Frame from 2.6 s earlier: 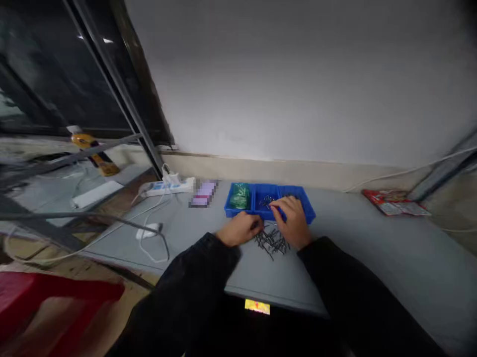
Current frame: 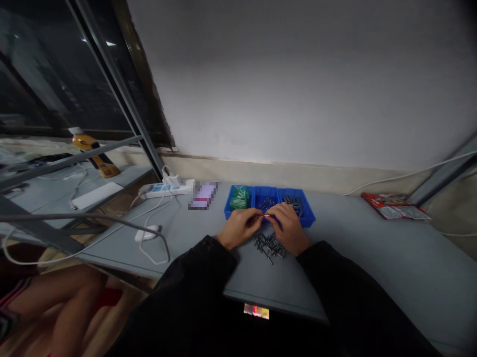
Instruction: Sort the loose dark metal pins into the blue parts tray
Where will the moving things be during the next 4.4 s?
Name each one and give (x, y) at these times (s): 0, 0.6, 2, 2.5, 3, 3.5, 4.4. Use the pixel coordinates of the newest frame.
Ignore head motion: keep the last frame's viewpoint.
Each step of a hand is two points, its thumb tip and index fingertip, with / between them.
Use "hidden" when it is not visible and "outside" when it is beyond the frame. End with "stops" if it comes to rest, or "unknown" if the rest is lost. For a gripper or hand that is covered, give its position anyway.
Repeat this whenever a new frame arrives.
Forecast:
left hand: (262, 219)/(263, 219) (262, 218)/(263, 219) (263, 219)/(264, 220) (262, 216)/(264, 216) (252, 226)/(253, 228) (249, 227)/(251, 228) (255, 220)/(255, 221)
right hand: (268, 216)/(266, 219) (268, 216)/(265, 217) (269, 214)/(268, 219) (271, 212)/(270, 217) (280, 203)/(279, 196) (276, 207)/(274, 206) (264, 220)/(263, 223)

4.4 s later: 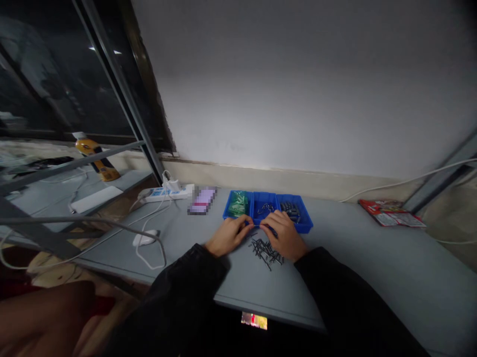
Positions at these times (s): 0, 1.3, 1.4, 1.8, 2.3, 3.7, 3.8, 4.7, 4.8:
left hand: (253, 226)/(253, 227) (260, 221)/(261, 221) (260, 221)/(260, 221) (260, 221)/(261, 221) (262, 224)/(264, 224) (260, 222)/(262, 223) (260, 222)/(262, 222) (251, 236)/(251, 237) (252, 236)/(252, 236)
right hand: (262, 225)/(261, 228) (266, 220)/(262, 222) (266, 221)/(261, 222) (266, 220)/(264, 223) (266, 219)/(268, 226) (268, 218)/(268, 224) (268, 217)/(268, 223) (268, 218)/(265, 221) (264, 223)/(262, 225)

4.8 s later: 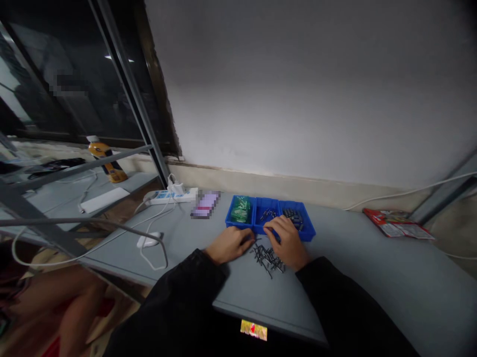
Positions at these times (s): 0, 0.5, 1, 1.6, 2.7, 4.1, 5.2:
dark metal pin: (259, 239) (262, 232) (263, 226) (263, 227) (271, 222) hidden hidden
left hand: (254, 242)/(254, 242) (260, 237)/(261, 235) (261, 231)/(264, 232) (261, 229)/(262, 230) (268, 224)/(269, 224) (264, 239)/(263, 241) (269, 236)/(266, 233)
right hand: (267, 229)/(264, 232) (265, 231)/(264, 236) (265, 230)/(263, 228) (267, 228)/(265, 230) (275, 222)/(273, 228) (282, 210)/(280, 203) (272, 224)/(271, 224)

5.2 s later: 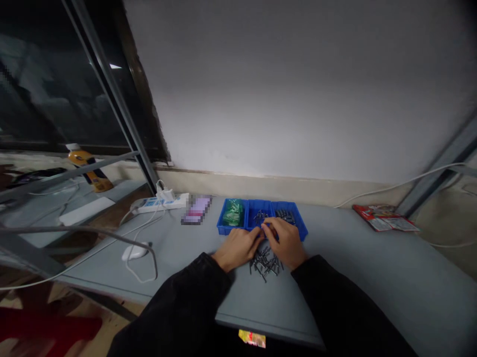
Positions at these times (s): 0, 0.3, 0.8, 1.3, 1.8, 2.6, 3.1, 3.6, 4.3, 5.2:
left hand: (262, 239)/(260, 236) (259, 233)/(260, 230) (260, 232)/(261, 235) (258, 230)/(260, 235) (258, 230)/(260, 233) (259, 230)/(261, 232) (258, 230)/(260, 231) (257, 228)/(258, 229) (253, 253)/(256, 251) (254, 253)/(254, 253)
right hand: (265, 227)/(264, 227) (265, 228)/(266, 235) (266, 228)/(260, 230) (264, 228)/(262, 229) (265, 228)/(261, 228) (267, 226)/(265, 231) (267, 226)/(264, 231) (270, 224)/(268, 229) (275, 218)/(273, 218) (271, 222)/(269, 222)

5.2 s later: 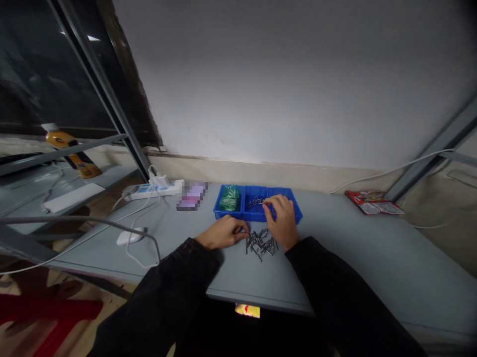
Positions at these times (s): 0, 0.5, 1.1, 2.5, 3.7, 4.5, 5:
dark metal pin: (248, 235) (250, 225) (249, 214) (249, 217) (250, 218) (252, 216) hidden
left hand: (248, 236)/(249, 236) (249, 227)/(250, 228) (245, 216)/(245, 215) (248, 218)/(247, 218) (249, 221)/(250, 222) (248, 218)/(249, 220) (249, 228)/(248, 231)
right hand: (266, 205)/(264, 206) (260, 210)/(259, 211) (255, 216)/(256, 222) (253, 218)/(251, 220) (253, 217)/(253, 222) (257, 213)/(257, 216) (270, 202)/(267, 197)

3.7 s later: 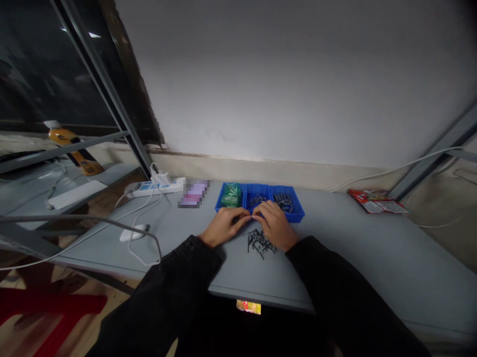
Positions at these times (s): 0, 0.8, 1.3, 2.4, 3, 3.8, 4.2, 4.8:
right hand: (255, 215)/(254, 220) (259, 210)/(259, 214) (272, 200)/(268, 195) (252, 220)/(254, 224) (254, 218)/(256, 224) (253, 219)/(252, 220) (255, 216)/(252, 217) (255, 216)/(252, 215)

